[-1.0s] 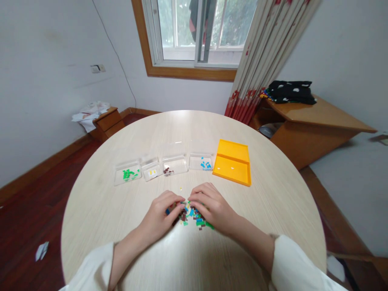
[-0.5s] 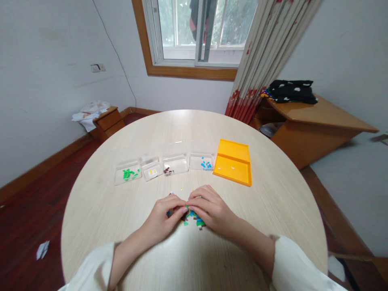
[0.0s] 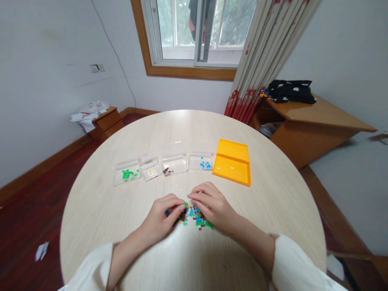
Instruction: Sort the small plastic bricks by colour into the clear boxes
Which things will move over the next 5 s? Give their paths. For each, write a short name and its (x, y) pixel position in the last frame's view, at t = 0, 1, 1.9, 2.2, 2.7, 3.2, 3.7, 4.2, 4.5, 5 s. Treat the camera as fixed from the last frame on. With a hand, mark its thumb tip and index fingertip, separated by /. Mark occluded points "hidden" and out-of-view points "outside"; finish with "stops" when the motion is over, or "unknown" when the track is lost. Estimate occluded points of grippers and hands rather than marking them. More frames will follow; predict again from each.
small green brick: (186, 205) (165, 194) (165, 193) (165, 192) (155, 183) (116, 168) (120, 177) hidden hidden hidden
left hand: (185, 205)/(187, 213) (164, 193)/(164, 203) (164, 192)/(163, 203) (165, 192)/(163, 203) (154, 185)/(153, 192) (117, 174)/(118, 170) (118, 173)/(113, 163) (164, 190)/(165, 189) (186, 208)/(190, 205) (185, 208)/(191, 208)
right hand: (194, 199)/(186, 199) (211, 193)/(206, 196) (209, 195)/(204, 197) (208, 195)/(204, 198) (208, 195)/(205, 199) (208, 194)/(205, 199) (207, 193)/(205, 198) (199, 196)/(198, 200) (188, 208)/(189, 208) (189, 209)/(188, 208)

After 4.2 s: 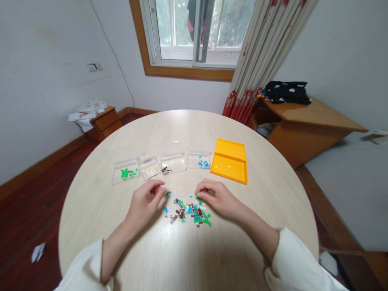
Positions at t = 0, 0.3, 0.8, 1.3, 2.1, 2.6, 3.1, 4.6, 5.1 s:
green brick piece: hidden (185, 204) (187, 205) (185, 202) (186, 201) (186, 202) (186, 203) (170, 188) (168, 188)
left hand: (162, 188)/(164, 188) (184, 206)/(188, 202) (183, 206)/(189, 206) (183, 203)/(183, 206) (187, 202)/(182, 207) (186, 202)/(184, 206) (185, 202)/(184, 208) (169, 190)/(169, 184) (168, 191)/(166, 185)
right hand: (197, 194)/(196, 198) (186, 205)/(187, 205) (187, 206)/(186, 206) (189, 203)/(188, 201) (184, 208)/(191, 204) (185, 206)/(191, 205) (186, 206)/(190, 206) (191, 198)/(190, 196) (191, 198)/(190, 197)

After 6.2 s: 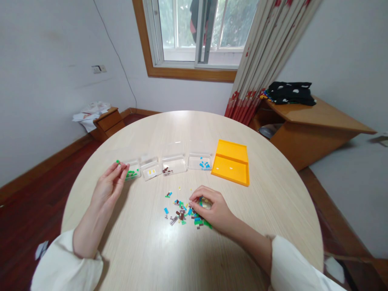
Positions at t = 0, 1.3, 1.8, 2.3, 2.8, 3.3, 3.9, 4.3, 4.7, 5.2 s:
green brick piece: (118, 162) (141, 262) hidden hidden hidden hidden (164, 216) (135, 171) (125, 171) (121, 172)
left hand: (120, 169)/(118, 164) (116, 167)/(115, 166) (117, 167)/(116, 167) (121, 169)/(120, 167) (155, 200)/(156, 206) (167, 228)/(169, 233) (166, 217)/(164, 220) (134, 172)/(133, 174) (125, 173)/(123, 172) (121, 174)/(118, 175)
right hand: (190, 201)/(190, 205) (189, 204)/(189, 209) outside/(133, 280) (152, 273)/(152, 269) (159, 253)/(165, 255) (164, 236)/(164, 240) (172, 226)/(163, 230) (202, 193)/(195, 194) (197, 198)/(193, 199) (197, 196)/(196, 200)

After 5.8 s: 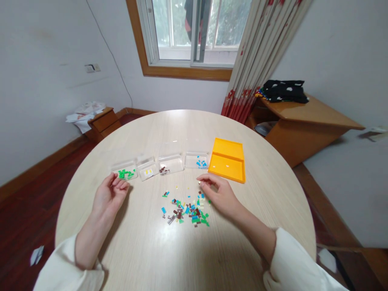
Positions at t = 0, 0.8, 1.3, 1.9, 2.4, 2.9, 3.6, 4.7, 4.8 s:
tiny white brick: (199, 182) hidden hidden (238, 168) (238, 168) (238, 168) (238, 168) hidden hidden
tiny pale yellow brick: hidden hidden hidden hidden hidden hidden hidden (163, 111) (163, 99)
tiny pale yellow brick: hidden hidden hidden hidden hidden hidden hidden (197, 119) (195, 103)
left hand: (118, 175)/(112, 178) (119, 175)/(115, 177) (127, 173)/(125, 176) (164, 195)/(167, 189) (164, 196)/(170, 193) (159, 193)/(166, 190) (158, 191)/(160, 194) (168, 112)/(165, 113) (168, 97)/(164, 102)
right hand: (202, 183)/(197, 183) (238, 160)/(235, 154) (234, 163)/(230, 157) (189, 198)/(182, 191) (177, 207)/(174, 196) (177, 207)/(173, 195) (182, 202)/(177, 198) (197, 125)/(199, 120) (193, 108)/(198, 105)

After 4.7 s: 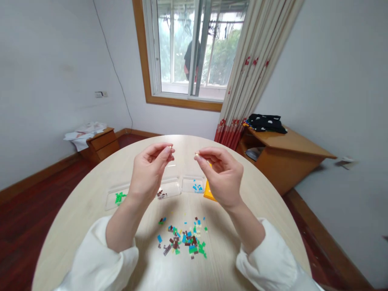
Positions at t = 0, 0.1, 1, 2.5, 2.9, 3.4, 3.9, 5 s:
tiny pale yellow brick: (171, 147) (172, 140) (178, 135) (182, 138) (182, 140) (183, 140) hidden hidden
tiny pale yellow brick: (196, 154) (195, 144) (184, 137) (183, 138) (183, 139) (183, 139) hidden hidden
left hand: (176, 149)/(171, 148) (177, 141)/(172, 141) (179, 132)/(178, 136) (182, 138)/(183, 136) (182, 140)/(185, 137) (184, 140)/(186, 140) stops
right hand: (196, 158)/(198, 155) (194, 148)/(198, 145) (184, 139)/(189, 140) (182, 138)/(187, 140) (180, 138)/(187, 140) stops

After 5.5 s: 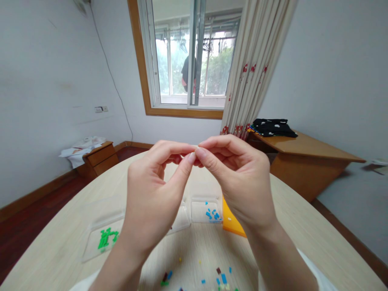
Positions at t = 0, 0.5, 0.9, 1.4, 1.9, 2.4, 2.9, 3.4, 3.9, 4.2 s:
tiny pale yellow brick: hidden hidden hidden (189, 150) (188, 149) (187, 147) (181, 145) (181, 143) (180, 144) (185, 148)
left hand: (199, 154)/(202, 155) (197, 153)/(199, 155) (196, 152)/(198, 156) (192, 152)/(191, 154) (192, 149)/(190, 152) (190, 147)/(191, 152) (185, 144)/(184, 149) (186, 141)/(184, 149) (184, 140)/(183, 151) (192, 142)/(187, 154)
right hand: (192, 147)/(197, 153) (193, 147)/(197, 152) (191, 147)/(194, 153) (187, 153)/(187, 153) (185, 153)/(186, 154) (189, 154)/(179, 150) (184, 156)/(173, 147) (185, 156)/(174, 146) (184, 157)/(172, 148) (186, 156)/(180, 152)

